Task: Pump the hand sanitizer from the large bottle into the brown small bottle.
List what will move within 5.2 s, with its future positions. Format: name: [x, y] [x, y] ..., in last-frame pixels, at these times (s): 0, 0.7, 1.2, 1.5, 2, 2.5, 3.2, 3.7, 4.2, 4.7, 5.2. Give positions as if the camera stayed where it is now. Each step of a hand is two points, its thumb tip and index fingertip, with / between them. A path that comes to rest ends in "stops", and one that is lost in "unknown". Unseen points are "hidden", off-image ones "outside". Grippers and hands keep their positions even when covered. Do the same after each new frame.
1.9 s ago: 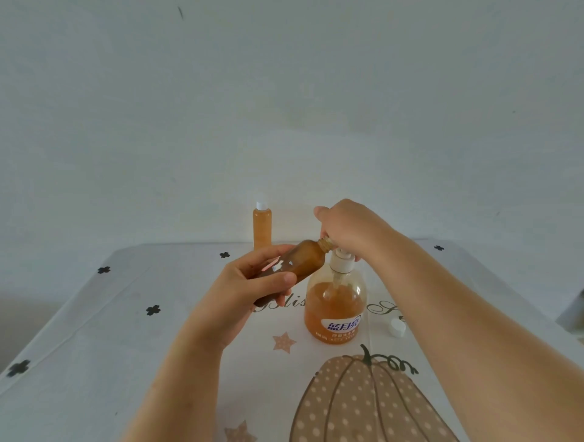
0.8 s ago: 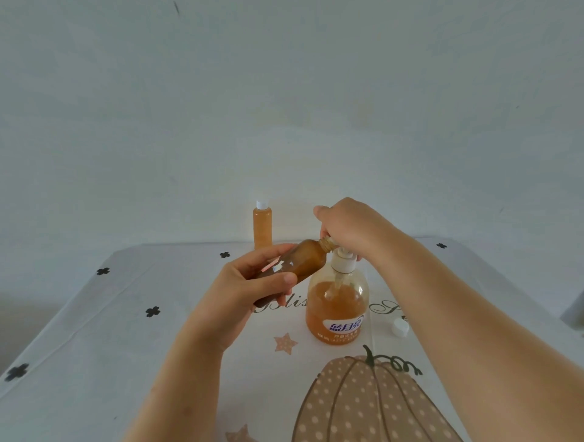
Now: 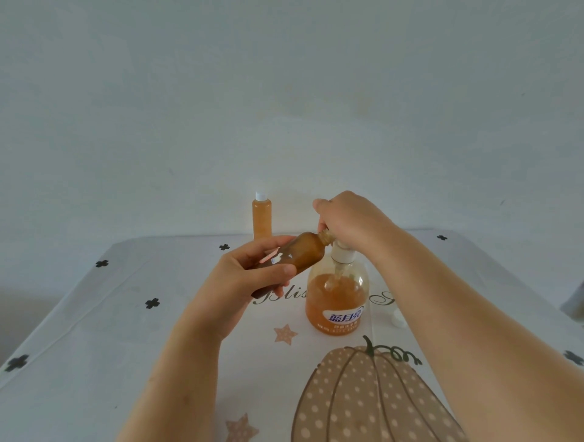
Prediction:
right hand: [320, 201]/[320, 228] [318, 209]/[319, 232] [318, 203]/[320, 228] [323, 203]/[323, 225] [332, 218]/[321, 229] [321, 197]/[326, 224] [324, 209]/[321, 228] [321, 191]/[325, 222] [321, 204]/[321, 225] [319, 207]/[321, 227] [320, 201]/[321, 224]

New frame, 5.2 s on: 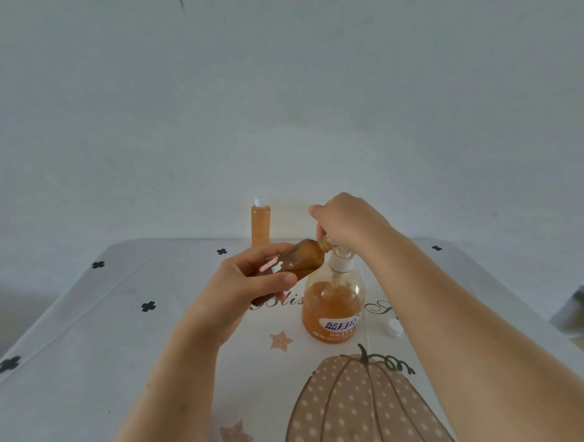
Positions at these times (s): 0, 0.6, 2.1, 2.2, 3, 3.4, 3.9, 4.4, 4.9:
left hand: [299, 281]/[302, 248] [299, 284]/[301, 252] [300, 284]/[308, 254] [304, 285]/[306, 253] [300, 290]/[300, 258] [303, 284]/[304, 250] [299, 287]/[299, 261] [303, 283]/[304, 257] [305, 291]/[301, 258]
right hand: [319, 210]/[319, 232] [322, 210]/[321, 235] [324, 206]/[325, 227] [324, 207]/[324, 228] [322, 214]/[320, 238] [322, 207]/[323, 231] [324, 211]/[323, 236] [324, 199]/[325, 226] [326, 207]/[324, 233]

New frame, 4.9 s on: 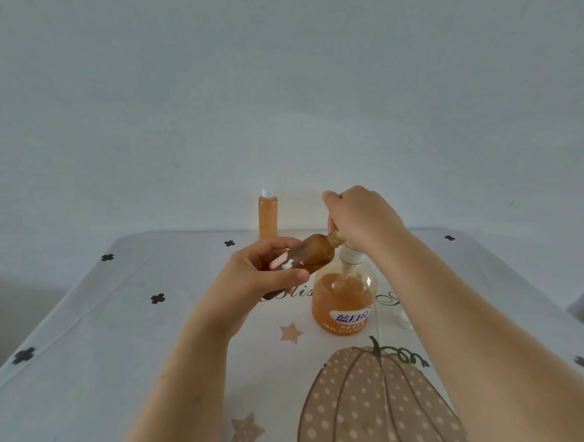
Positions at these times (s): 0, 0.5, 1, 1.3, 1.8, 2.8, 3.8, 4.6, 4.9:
left hand: [316, 283]/[311, 249] [312, 280]/[312, 251] [313, 276]/[313, 243] [317, 285]/[309, 249] [309, 283]/[314, 249] [305, 285]/[309, 252] [311, 287]/[310, 248] [305, 274]/[312, 244] [304, 277]/[309, 251]
right hand: [335, 196]/[333, 224] [333, 200]/[331, 226] [333, 195]/[333, 221] [334, 200]/[332, 226] [330, 194]/[334, 224] [330, 200]/[332, 226] [325, 204]/[333, 227] [328, 199]/[333, 221] [328, 208]/[344, 224]

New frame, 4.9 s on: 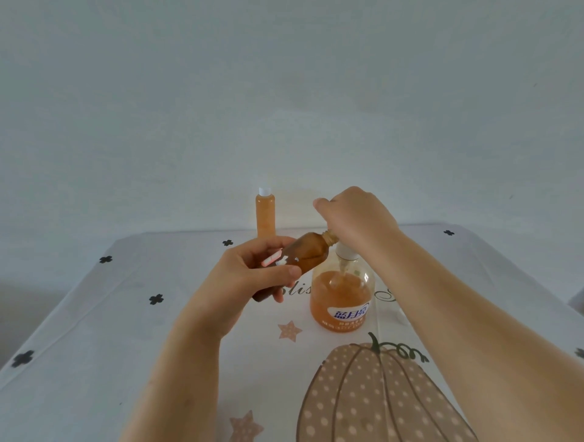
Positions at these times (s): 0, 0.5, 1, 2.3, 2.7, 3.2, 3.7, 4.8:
left hand: [300, 274]/[305, 248] [305, 268]/[311, 242] [301, 273]/[309, 251] [306, 273]/[309, 248] [312, 273]/[314, 242] [308, 270]/[310, 240] [303, 272]/[305, 239] [304, 272]/[305, 238]
right hand: [325, 205]/[340, 220] [327, 189]/[332, 214] [331, 205]/[333, 225] [328, 197]/[331, 225] [320, 190]/[329, 221] [327, 200]/[321, 221] [325, 213]/[321, 229] [327, 211]/[323, 227]

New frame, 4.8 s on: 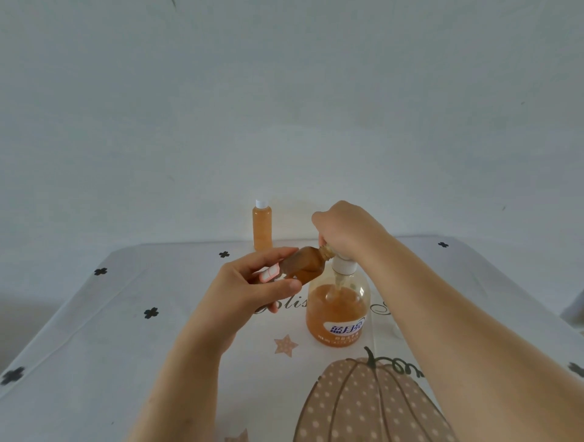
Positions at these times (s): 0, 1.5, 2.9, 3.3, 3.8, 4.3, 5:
left hand: [301, 288]/[301, 253] [301, 285]/[298, 260] [303, 287]/[298, 265] stops
right hand: [323, 225]/[320, 241] [324, 221]/[319, 235] [321, 212]/[322, 235] [323, 216]/[322, 239] [321, 210]/[321, 234] stops

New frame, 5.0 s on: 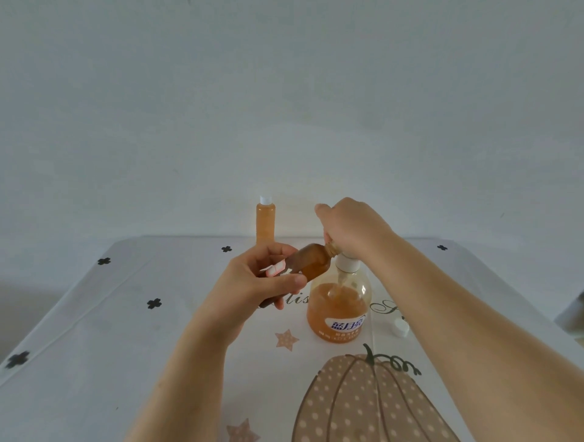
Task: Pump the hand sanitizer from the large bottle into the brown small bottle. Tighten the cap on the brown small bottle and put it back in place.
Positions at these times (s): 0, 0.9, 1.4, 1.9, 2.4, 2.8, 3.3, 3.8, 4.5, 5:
small brown bottle: [298, 272] [301, 270] [299, 272] [300, 272] [301, 276] [302, 274] [314, 322] [355, 350] [337, 341] [334, 349]
small white bottle cap: [401, 327] [401, 327] [401, 327] [401, 327] [401, 327] [401, 327] [401, 327] [405, 332] [389, 309] [376, 324]
left hand: [314, 287]/[304, 261] [308, 281]/[306, 260] [309, 283]/[309, 259] [310, 284]/[307, 259] [314, 286]/[312, 265] [313, 280]/[312, 257] [333, 336]/[318, 297] [372, 360]/[358, 327] [352, 352]/[342, 311] [345, 358]/[344, 323]
right hand: [326, 210]/[327, 236] [326, 208]/[326, 232] [324, 211]/[325, 230] [320, 209]/[324, 232] [325, 213]/[325, 233] [333, 192]/[322, 222] [398, 244]/[390, 237] [406, 326]/[387, 304] [385, 306]/[373, 293] [352, 295]/[374, 328]

